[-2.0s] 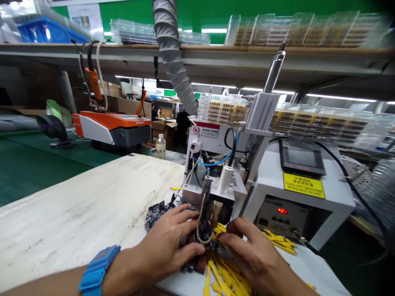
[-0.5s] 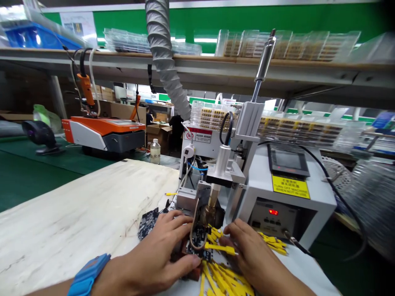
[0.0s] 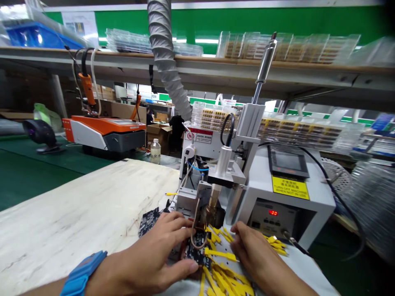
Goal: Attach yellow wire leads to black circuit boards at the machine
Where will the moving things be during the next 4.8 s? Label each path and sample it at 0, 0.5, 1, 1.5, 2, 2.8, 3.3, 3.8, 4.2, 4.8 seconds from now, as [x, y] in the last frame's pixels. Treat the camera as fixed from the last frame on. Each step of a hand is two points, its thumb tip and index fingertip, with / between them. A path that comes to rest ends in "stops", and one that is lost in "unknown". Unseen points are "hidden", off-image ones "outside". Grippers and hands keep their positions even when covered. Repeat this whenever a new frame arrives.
black circuit board: hidden hidden hidden hidden hidden hidden hidden [158, 219] [160, 221] [196, 251]
yellow wire lead: [229, 234] [215, 236] [212, 242] [211, 241] [211, 242] [210, 242] [211, 242] hidden hidden hidden
left hand: [193, 266]/[201, 239] [192, 266]/[200, 240] [193, 264]/[199, 244] [193, 266]/[200, 242] [193, 267]/[202, 242] [193, 267]/[199, 242] [196, 271]/[200, 241] [158, 222]/[161, 213] [144, 235]/[169, 215] [197, 266]/[209, 239]
right hand: [236, 240]/[233, 242] [227, 243]/[215, 244] [231, 248]/[213, 247] [229, 248]/[212, 245] [229, 244]/[213, 246] [229, 246]/[215, 247] [220, 244]/[213, 248] unknown

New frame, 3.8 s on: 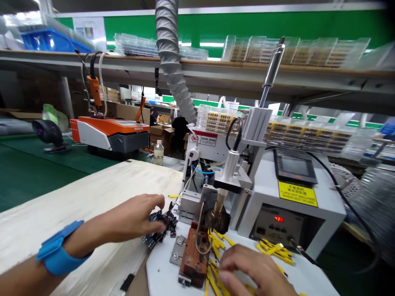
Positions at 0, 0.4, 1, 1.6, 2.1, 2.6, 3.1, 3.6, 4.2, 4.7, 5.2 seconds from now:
black circuit board: [162, 222] [163, 224] [201, 256] [202, 254] [202, 256] [202, 257] [202, 257] [202, 256] [203, 247] stops
yellow wire lead: hidden hidden [223, 236] [216, 246] [215, 246] [215, 247] [215, 247] [220, 238] stops
yellow wire lead: hidden hidden hidden hidden hidden hidden hidden [262, 247] [244, 233] [216, 246] [226, 248]
left hand: [162, 225]/[165, 215] [148, 237]/[173, 218] [201, 273]/[213, 244] [196, 272]/[203, 248] [195, 270]/[203, 248] [194, 273]/[201, 250] [195, 275]/[202, 248] [196, 279]/[200, 248] [194, 255]/[201, 237] [194, 255]/[200, 229] [192, 257]/[211, 239]

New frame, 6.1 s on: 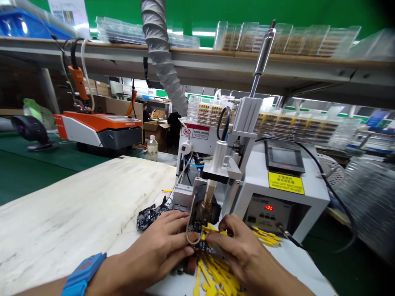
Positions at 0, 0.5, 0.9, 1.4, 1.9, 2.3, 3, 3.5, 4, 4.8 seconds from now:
yellow wire lead: [218, 234] [216, 234] [207, 237] stops
left hand: [190, 246]/[204, 242] [189, 245]/[201, 243] [187, 248]/[196, 230] [186, 246]/[194, 226] [187, 249]/[193, 231] [187, 250]/[193, 225] stops
right hand: [225, 244]/[204, 238] [227, 242]/[206, 239] [225, 242]/[209, 244] stops

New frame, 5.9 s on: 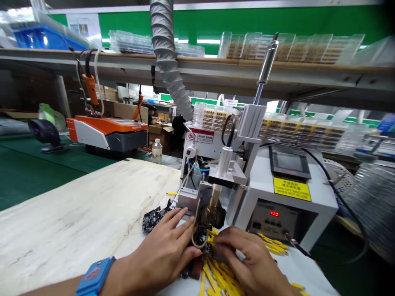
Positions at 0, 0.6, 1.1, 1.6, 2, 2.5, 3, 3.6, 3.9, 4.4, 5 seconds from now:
black circuit board: hidden [156, 220] [187, 244] [199, 242] [200, 240] [199, 240] [200, 240] [201, 238] [200, 238] [200, 239] [200, 242]
yellow wire lead: hidden hidden [236, 236] [213, 238] [212, 241] [221, 242] [222, 241] [216, 235] [215, 235] [214, 237] [213, 239]
left hand: [196, 250]/[201, 227] [151, 230]/[157, 215] [193, 258]/[201, 234] [192, 250]/[208, 230] [190, 249]/[205, 238] [192, 261]/[207, 238] [192, 248]/[208, 247] [195, 245]/[210, 251] [193, 248]/[207, 250] [193, 251]/[201, 236] [194, 253]/[200, 236]
right hand: [222, 243]/[212, 245] [236, 244]/[229, 247] [248, 241]/[244, 245] [223, 243]/[211, 246] [227, 246]/[211, 245] [226, 251]/[212, 247] [229, 248]/[210, 243] [231, 250]/[210, 246] [230, 247]/[212, 246] stops

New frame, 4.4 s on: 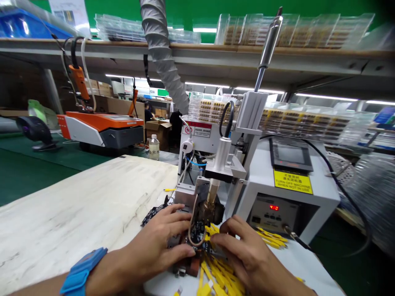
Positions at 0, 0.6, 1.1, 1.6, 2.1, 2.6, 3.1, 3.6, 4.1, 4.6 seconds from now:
black circuit board: [197, 236] [197, 238] [196, 240] [196, 240] [197, 238] [197, 238] [196, 246] stops
yellow wire lead: [212, 234] [209, 238] [206, 239] [206, 239] [208, 239] [218, 243] [215, 252] stops
yellow wire lead: hidden hidden hidden hidden hidden hidden hidden hidden [235, 236] [236, 225]
left hand: [190, 248]/[199, 233] [192, 250]/[198, 233] [190, 253]/[197, 232] [189, 251]/[195, 222] [190, 251]/[197, 224] [190, 250]/[200, 224] [190, 261]/[195, 238] [188, 264]/[197, 234] [187, 264]/[197, 238] [187, 266]/[194, 242]
right hand: [227, 242]/[210, 241] [228, 242]/[211, 243] [226, 242]/[211, 244] [229, 242]/[210, 241] [227, 242]/[211, 240] [219, 245]/[210, 244] [232, 238]/[229, 238] [234, 238]/[232, 241] [241, 240]/[237, 236] [243, 229]/[243, 237]

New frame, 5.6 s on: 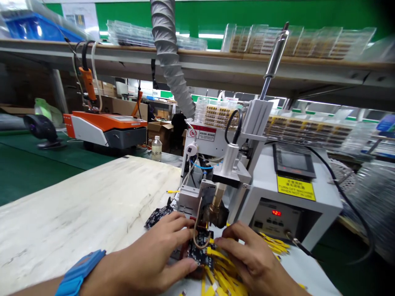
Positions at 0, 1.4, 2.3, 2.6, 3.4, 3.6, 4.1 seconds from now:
black circuit board: hidden hidden [161, 216] [160, 218] [162, 215] [162, 214] [183, 239]
left hand: [192, 265]/[199, 248] [194, 268]/[200, 239] [154, 226]/[171, 206] [151, 230]/[174, 213] [161, 228]/[176, 206] [164, 226]/[176, 203] [185, 263]/[192, 214]
right hand: [233, 247]/[215, 245] [227, 247]/[213, 245] [232, 246]/[215, 246] [232, 246]/[215, 245] [217, 238]/[218, 241] [218, 246]/[214, 248] [234, 236]/[223, 236]

